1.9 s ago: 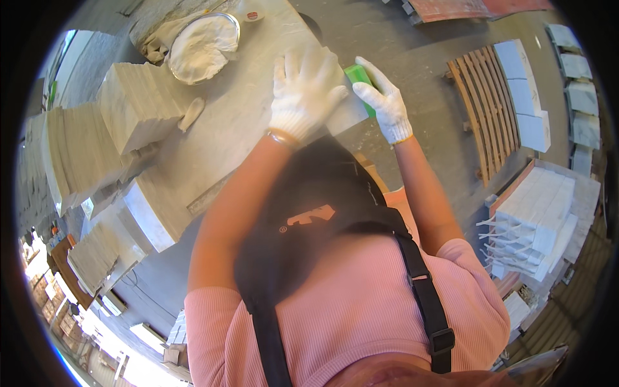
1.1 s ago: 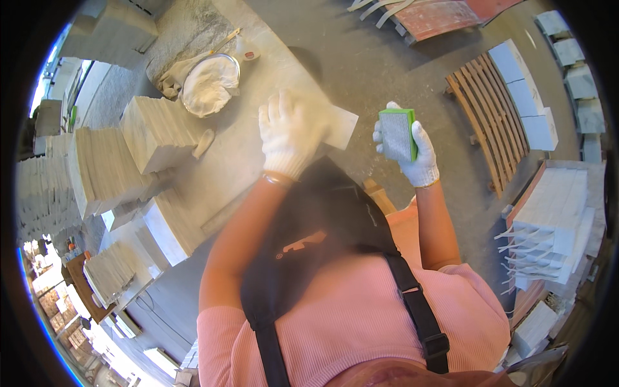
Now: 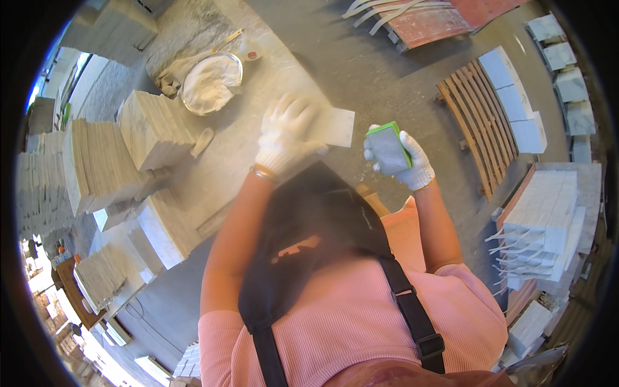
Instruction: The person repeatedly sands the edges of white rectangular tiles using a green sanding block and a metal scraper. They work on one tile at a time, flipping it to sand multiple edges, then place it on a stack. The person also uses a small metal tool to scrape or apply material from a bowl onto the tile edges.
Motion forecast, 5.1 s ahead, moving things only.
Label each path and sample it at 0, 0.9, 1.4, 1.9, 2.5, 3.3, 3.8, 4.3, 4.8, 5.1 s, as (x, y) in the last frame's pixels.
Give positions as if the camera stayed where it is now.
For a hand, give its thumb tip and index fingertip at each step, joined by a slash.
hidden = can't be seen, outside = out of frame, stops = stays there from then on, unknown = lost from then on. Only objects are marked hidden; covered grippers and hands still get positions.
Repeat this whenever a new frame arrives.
green sanding block: (389, 148) (366, 153) (324, 106) (273, 114) (257, 127) stops
white marble tile: (327, 127) (318, 140) (247, 179) (228, 191) (267, 184) (266, 181) (274, 182) (264, 188) (157, 237) (163, 230)
left hand: (322, 146)/(316, 106) (318, 160)/(305, 112) (280, 206)/(236, 147) (257, 217)/(231, 158) (277, 185)/(248, 162) (246, 176)/(254, 166) (255, 178)/(264, 163) (248, 188)/(260, 172) (143, 232)/(141, 217) (150, 226)/(139, 221)
right hand: (406, 129)/(372, 127) (399, 145)/(336, 131) (316, 97)/(310, 82) (261, 113)/(273, 78) (277, 154)/(267, 137) (286, 162)/(281, 157) (309, 194)/(298, 180) (302, 194)/(288, 182) (290, 189)/(279, 175) (291, 181)/(282, 170)

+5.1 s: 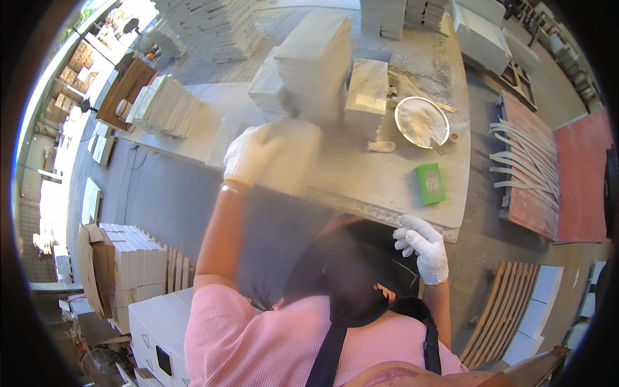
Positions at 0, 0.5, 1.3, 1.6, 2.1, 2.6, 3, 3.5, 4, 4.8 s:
grey-veined white marble tile: (368, 85) (368, 85) (370, 85) (366, 106) (413, 208) (414, 223) (417, 227) (416, 225) (417, 224) (409, 208)
left hand: (283, 141)/(272, 125) (312, 158)/(297, 133) (378, 108)/(354, 81) (376, 131)/(339, 83) (382, 217)/(379, 187) (397, 229)/(406, 217) (396, 230)/(407, 221) (396, 221)/(405, 213) (399, 220)/(408, 210) (395, 213)/(396, 198)
right hand: (410, 232)/(404, 218) (412, 228)/(406, 218) (414, 230)/(407, 218) (406, 197)/(398, 184) (434, 204)/(423, 187) (438, 215)/(424, 205) (439, 221)/(425, 209) (438, 224)/(425, 205) (439, 223)/(427, 205) (403, 243)/(441, 213)

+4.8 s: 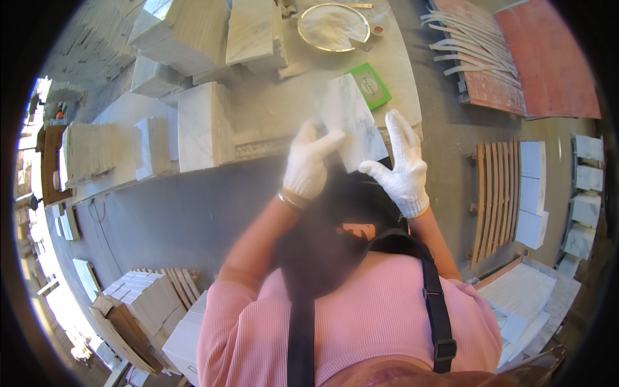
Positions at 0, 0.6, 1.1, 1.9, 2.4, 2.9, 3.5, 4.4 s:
grey-veined white marble tile: (351, 123) (345, 129) (349, 160) (352, 162) (347, 156) (339, 131) (332, 92) (328, 82)
small metal scraper: (360, 45) (360, 45) (360, 45) (360, 45) (360, 45) (360, 45) (360, 45) (357, 31)
left hand: (339, 133)/(335, 117) (347, 150)/(351, 144) (349, 150)/(346, 135) (351, 149)/(352, 144) (342, 141)/(344, 140) (331, 117)/(335, 115) (324, 74)/(331, 74) (319, 63)/(322, 67)
right hand: (362, 163)/(392, 115) (389, 134)/(375, 125) (382, 140)/(368, 135) (399, 152)/(383, 130) (406, 114)/(404, 96) (377, 116)/(373, 87) (362, 106)/(358, 87) (373, 39)/(369, 37)

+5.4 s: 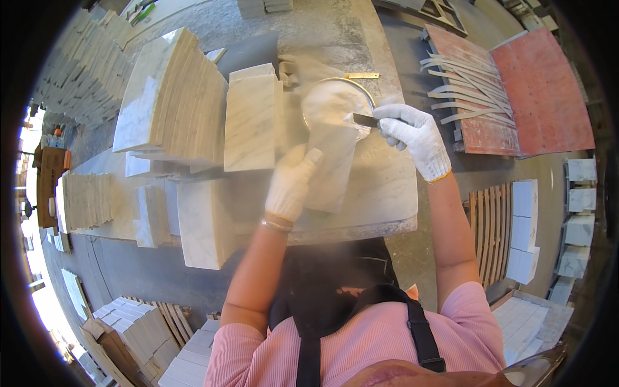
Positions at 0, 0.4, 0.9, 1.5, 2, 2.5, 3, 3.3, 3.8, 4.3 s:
small metal scraper: (367, 121) (368, 119) (366, 126) (362, 124) (369, 132) (361, 127) (369, 118) (353, 117) (364, 118) (365, 126)
right hand: (384, 124)/(375, 115) (384, 122)/(376, 113) (383, 130)/(376, 119) (384, 129)/(376, 118) (392, 133)/(383, 126) (384, 129)/(376, 119) (390, 121)/(382, 113) (369, 117)/(363, 109) (385, 121)/(375, 113) (383, 130)/(376, 119)

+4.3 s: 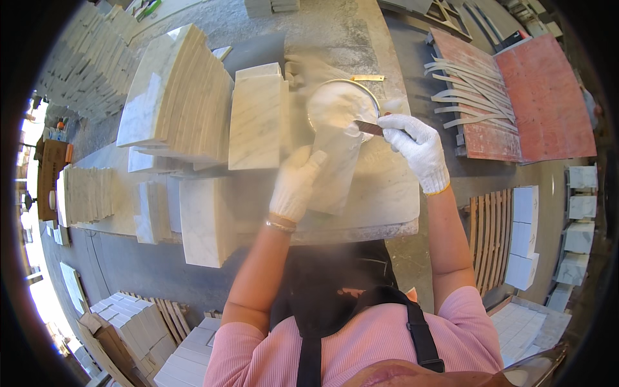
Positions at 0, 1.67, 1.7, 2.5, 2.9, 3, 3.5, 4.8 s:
small metal scraper: (369, 128) (357, 118) (357, 118) (362, 122) (356, 126) (360, 128) (366, 116) (350, 121)
right hand: (387, 132)/(380, 121) (370, 119)/(363, 111) (373, 119)/(365, 111) (381, 126)/(373, 118) (378, 126)/(368, 119) (382, 128)/(372, 121) (387, 120)/(379, 114) (370, 125)/(363, 115)

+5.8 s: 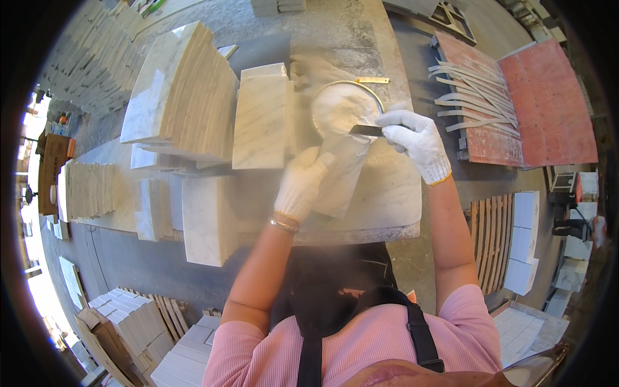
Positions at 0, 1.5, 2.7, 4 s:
small metal scraper: (367, 131) (380, 133) stops
small white glue bottle: (399, 105) (409, 116) (397, 142) (392, 139)
right hand: (389, 130)/(379, 125) (406, 133)/(405, 115) (394, 151)/(390, 141) (388, 147)/(384, 139)

